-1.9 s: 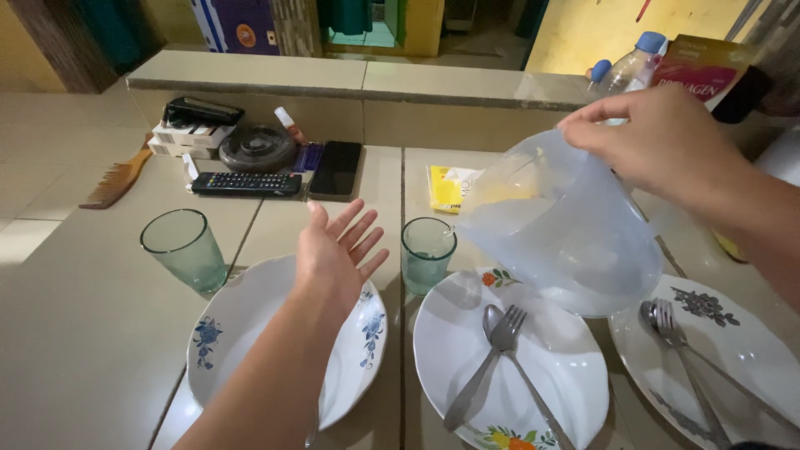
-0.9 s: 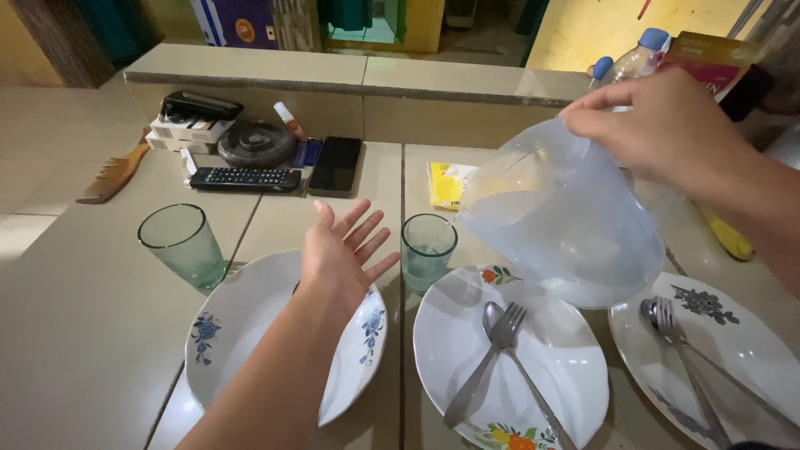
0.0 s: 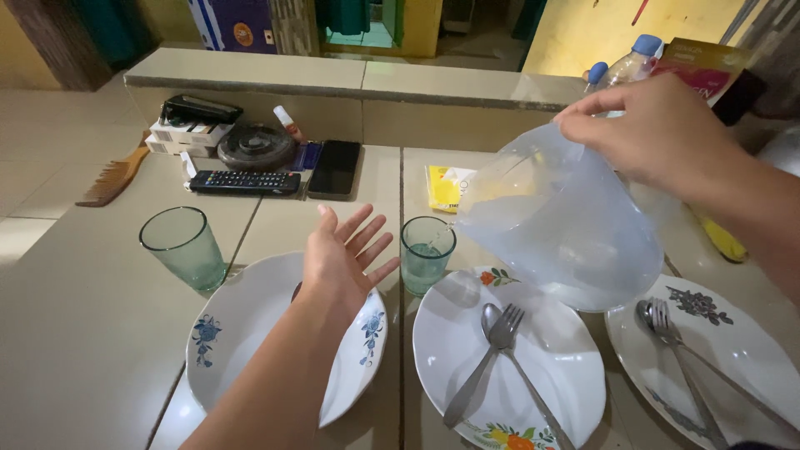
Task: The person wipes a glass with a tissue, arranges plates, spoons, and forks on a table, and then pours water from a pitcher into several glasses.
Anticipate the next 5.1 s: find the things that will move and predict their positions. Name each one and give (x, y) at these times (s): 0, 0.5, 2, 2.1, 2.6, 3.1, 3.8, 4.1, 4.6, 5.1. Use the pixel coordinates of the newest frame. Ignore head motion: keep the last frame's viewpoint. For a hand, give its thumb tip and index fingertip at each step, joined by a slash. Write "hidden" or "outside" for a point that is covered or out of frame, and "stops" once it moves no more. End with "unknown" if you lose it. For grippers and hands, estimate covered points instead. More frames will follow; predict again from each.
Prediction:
translucent plastic pitcher: (564, 219) (567, 217) (559, 222) (559, 222) (546, 221) (541, 214) (349, 279) (195, 289) (109, 278) (144, 260)
left hand: (322, 210)/(370, 207) (324, 210)/(372, 207) (331, 215)/(377, 213) (331, 214)/(378, 213) (327, 212)/(373, 211) (306, 208)/(357, 206) (182, 196)/(258, 205) (43, 181)/(139, 190) (4, 245)/(42, 227) (38, 257)/(77, 241)
right hand: (568, 131)/(573, 129) (569, 129)/(575, 129) (560, 138)/(561, 134) (560, 139)/(561, 136) (571, 127)/(568, 135) (581, 119)/(576, 124) (391, 171)/(399, 176) (200, 172)/(237, 177) (84, 160)/(146, 169) (114, 146)/(166, 156)

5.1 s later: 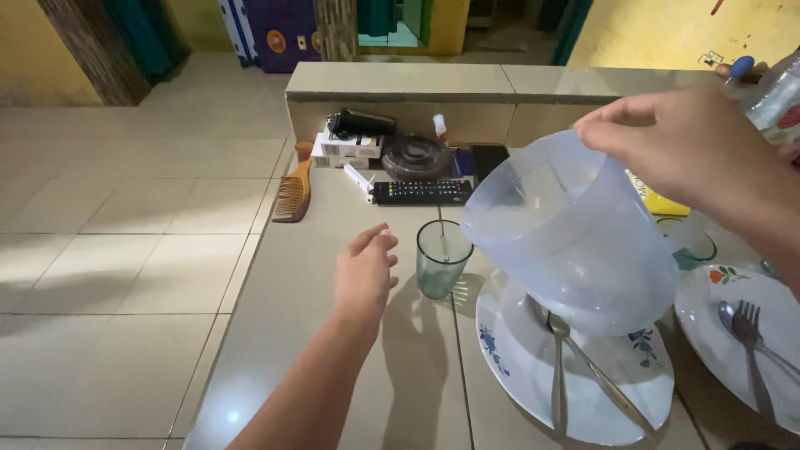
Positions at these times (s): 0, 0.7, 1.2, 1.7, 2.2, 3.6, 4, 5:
translucent plastic pitcher: (572, 233) (580, 228) (583, 222) (582, 215) stops
left hand: (390, 237)/(389, 225) (412, 235)/(407, 221) (414, 237)/(411, 234) (414, 237)/(416, 235) (366, 242)/(410, 255) (347, 275)/(396, 279) (365, 265)/(408, 281) (366, 269)/(412, 277)
right hand: (592, 136)/(595, 144) (583, 136)/(584, 134) (583, 131)/(586, 132) (579, 124)/(583, 126) (577, 122)/(577, 122) (575, 126)/(577, 125) (574, 128)/(578, 128) (569, 125)/(569, 123)

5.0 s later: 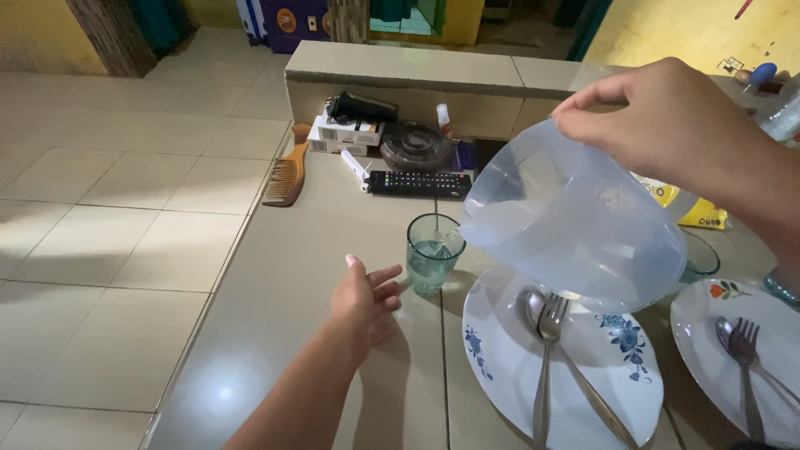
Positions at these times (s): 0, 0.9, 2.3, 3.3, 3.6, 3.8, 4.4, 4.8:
right hand: (571, 127)/(571, 124) (576, 118)/(578, 114) (578, 127)/(578, 124) (608, 131)/(607, 137) (590, 119)/(591, 122) (584, 125)/(584, 124) (570, 120)/(572, 112) (567, 121)/(569, 115)

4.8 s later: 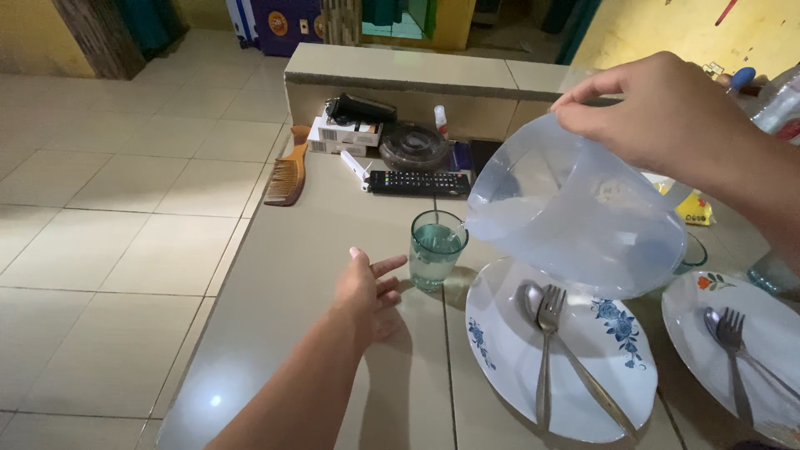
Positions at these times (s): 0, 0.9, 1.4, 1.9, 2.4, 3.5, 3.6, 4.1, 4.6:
translucent plastic pitcher: (576, 207) (574, 211) (599, 204) (685, 192) outside outside outside outside outside
left hand: (356, 253)/(406, 261) (342, 249)/(392, 251) (349, 216)/(396, 216) (351, 198)/(396, 208) (580, 142)/(607, 156) (617, 173)/(640, 193) stops
right hand: (569, 121)/(570, 116) (592, 124)/(592, 124) (647, 109)/(644, 116) (766, 88)/(744, 93) outside outside outside outside outside

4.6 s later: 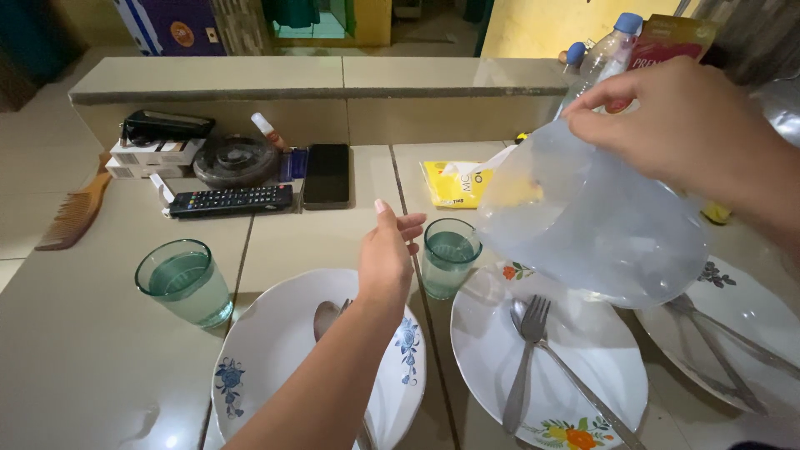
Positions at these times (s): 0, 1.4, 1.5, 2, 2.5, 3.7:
translucent plastic pitcher: (591, 214) (698, 253) (725, 252) outside outside outside
left hand: (381, 206)/(424, 219) (384, 254)/(426, 273) (406, 257)/(446, 276) (512, 278)/(551, 289) (558, 238)/(590, 252) (567, 222)/(593, 231)
right hand: (581, 128)/(587, 127) (751, 150)/(726, 146) (780, 143)/(759, 138) outside outside outside

